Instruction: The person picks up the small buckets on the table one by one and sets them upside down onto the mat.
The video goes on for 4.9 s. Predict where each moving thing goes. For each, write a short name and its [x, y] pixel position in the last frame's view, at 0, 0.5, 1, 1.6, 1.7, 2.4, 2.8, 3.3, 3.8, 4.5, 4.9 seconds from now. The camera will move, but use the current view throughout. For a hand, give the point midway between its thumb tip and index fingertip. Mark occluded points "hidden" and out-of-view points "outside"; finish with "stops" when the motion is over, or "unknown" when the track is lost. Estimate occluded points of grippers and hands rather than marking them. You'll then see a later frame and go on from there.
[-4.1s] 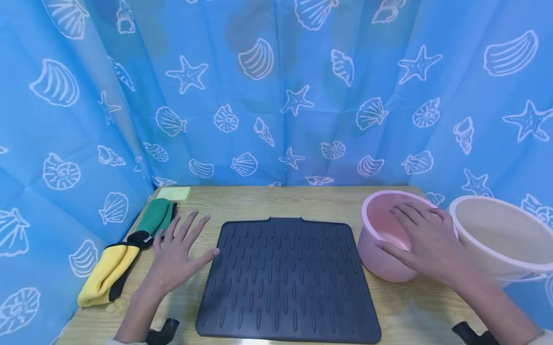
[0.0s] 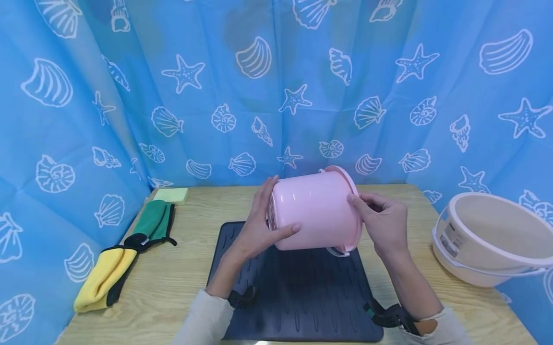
pink plastic bucket: [314, 211] [305, 211] [292, 213] [255, 217] [245, 216] [211, 216] [194, 217] [178, 220] [190, 222] [217, 228] [226, 228]
left hand: [291, 199] [281, 199] [269, 200] [232, 206] [223, 206] [191, 206] [176, 206] [164, 206] [182, 206] [212, 206] [227, 202]
right hand: [354, 194] [344, 196] [349, 218] [357, 248] [356, 254] [356, 279] [359, 291] [357, 302] stops

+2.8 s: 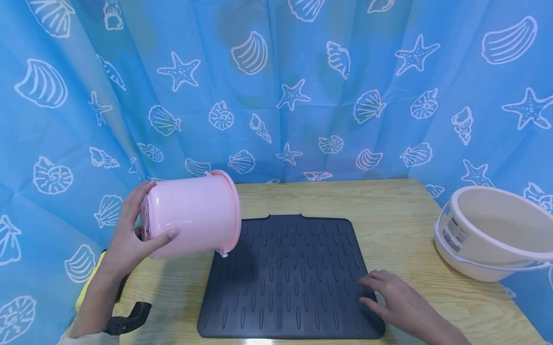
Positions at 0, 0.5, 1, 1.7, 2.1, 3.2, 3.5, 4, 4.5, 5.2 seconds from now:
pink plastic bucket: [192, 217] [176, 220] [189, 222] [216, 227] [225, 227] [242, 229] [245, 229] stops
left hand: [174, 206] [162, 206] [179, 205] [210, 204] [225, 201] [258, 200] [264, 201] [270, 201] [275, 204] [278, 200]
right hand: [359, 289] [357, 299] stops

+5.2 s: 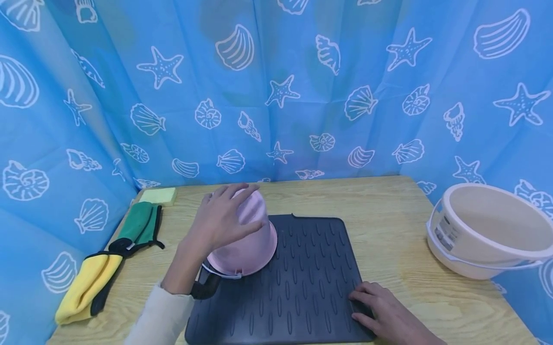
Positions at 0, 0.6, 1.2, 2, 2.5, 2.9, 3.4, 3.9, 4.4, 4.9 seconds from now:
beige plastic bucket: [487, 231] [487, 231] [487, 231] [487, 231] [487, 231] [487, 231] [487, 231] [487, 231] [487, 231] [475, 228]
left hand: [267, 202] [278, 229] [304, 264] [305, 284] [304, 293] [303, 299] stops
right hand: [350, 303] [351, 302] [351, 301] [351, 301] [350, 300] [354, 289] [386, 245] [425, 219] [448, 218] [453, 222]

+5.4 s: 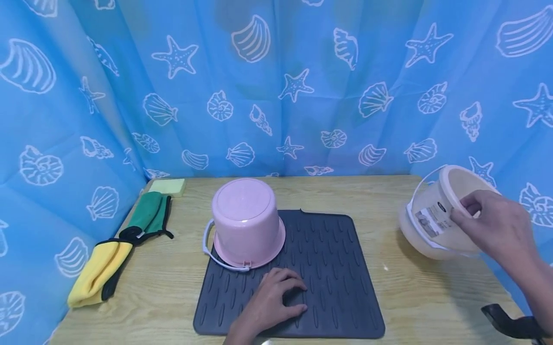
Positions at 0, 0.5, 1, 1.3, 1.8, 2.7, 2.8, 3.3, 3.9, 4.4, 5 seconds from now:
beige plastic bucket: [448, 215] [426, 208] [414, 208] [407, 208] [397, 206] [384, 201] [382, 201] [372, 204] [359, 207] [353, 207] [345, 203]
left hand: [311, 294] [311, 293] [312, 283] [311, 260] [319, 232] [328, 204] [329, 201] [335, 197] [337, 196] [337, 194] [331, 188]
right hand: [457, 209] [446, 202] [445, 199] [440, 198] [432, 195] [422, 191] [422, 191] [416, 195] [400, 199] [391, 198] [392, 208]

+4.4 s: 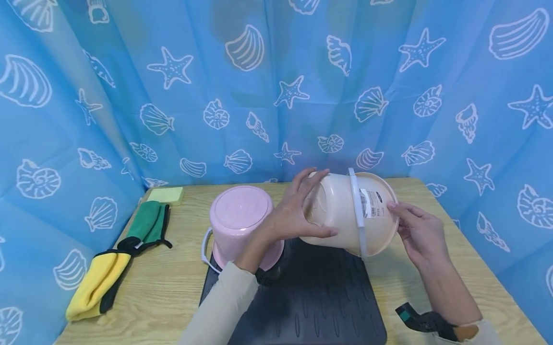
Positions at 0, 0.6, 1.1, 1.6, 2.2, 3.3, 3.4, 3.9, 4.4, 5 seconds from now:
beige plastic bucket: [350, 213] [340, 209] [332, 211] [328, 212] [326, 214] [327, 220] [326, 220] stops
right hand: [388, 202] [390, 212] [382, 242] [364, 280] [357, 307] [354, 313] stops

